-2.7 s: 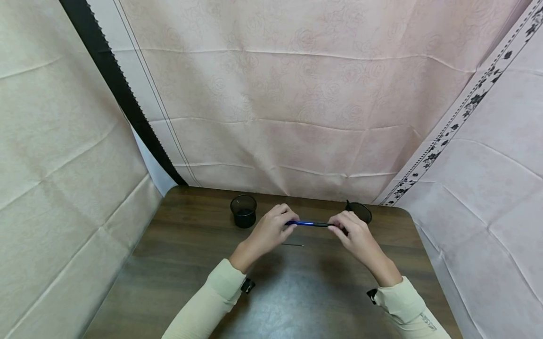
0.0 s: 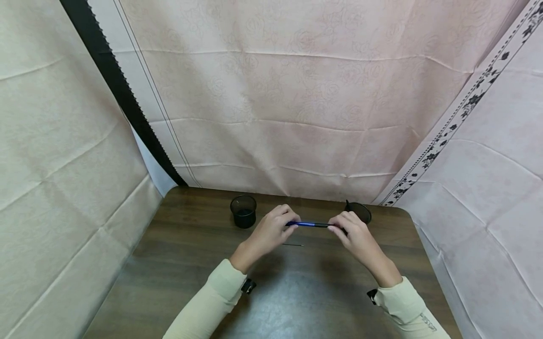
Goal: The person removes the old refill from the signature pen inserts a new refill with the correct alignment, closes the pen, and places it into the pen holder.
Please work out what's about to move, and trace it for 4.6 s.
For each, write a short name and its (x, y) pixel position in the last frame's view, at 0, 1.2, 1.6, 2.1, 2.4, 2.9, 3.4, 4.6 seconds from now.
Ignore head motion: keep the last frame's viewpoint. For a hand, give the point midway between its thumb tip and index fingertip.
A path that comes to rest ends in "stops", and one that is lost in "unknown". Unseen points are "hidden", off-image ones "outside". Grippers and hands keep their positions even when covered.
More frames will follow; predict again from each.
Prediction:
blue and black pen: (313, 224) (315, 226) (317, 225) (319, 225) (321, 224) (334, 212) (353, 200) (369, 203)
left hand: (297, 226) (299, 226) (302, 227) (305, 227) (306, 224) (296, 219) (290, 221) (282, 238)
right hand: (327, 227) (324, 228) (319, 227) (322, 227) (325, 225) (343, 211) (363, 200) (381, 200)

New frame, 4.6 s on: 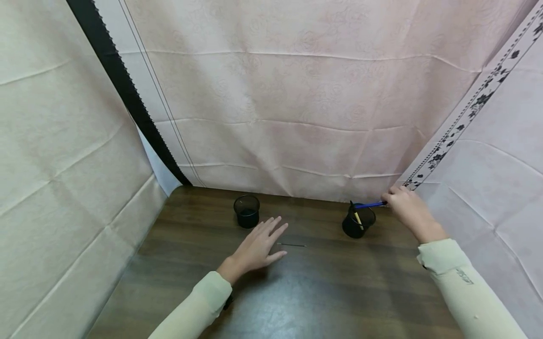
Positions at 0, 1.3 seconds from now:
blue and black pen: (373, 204) (362, 217)
right hand: (385, 201) (367, 211)

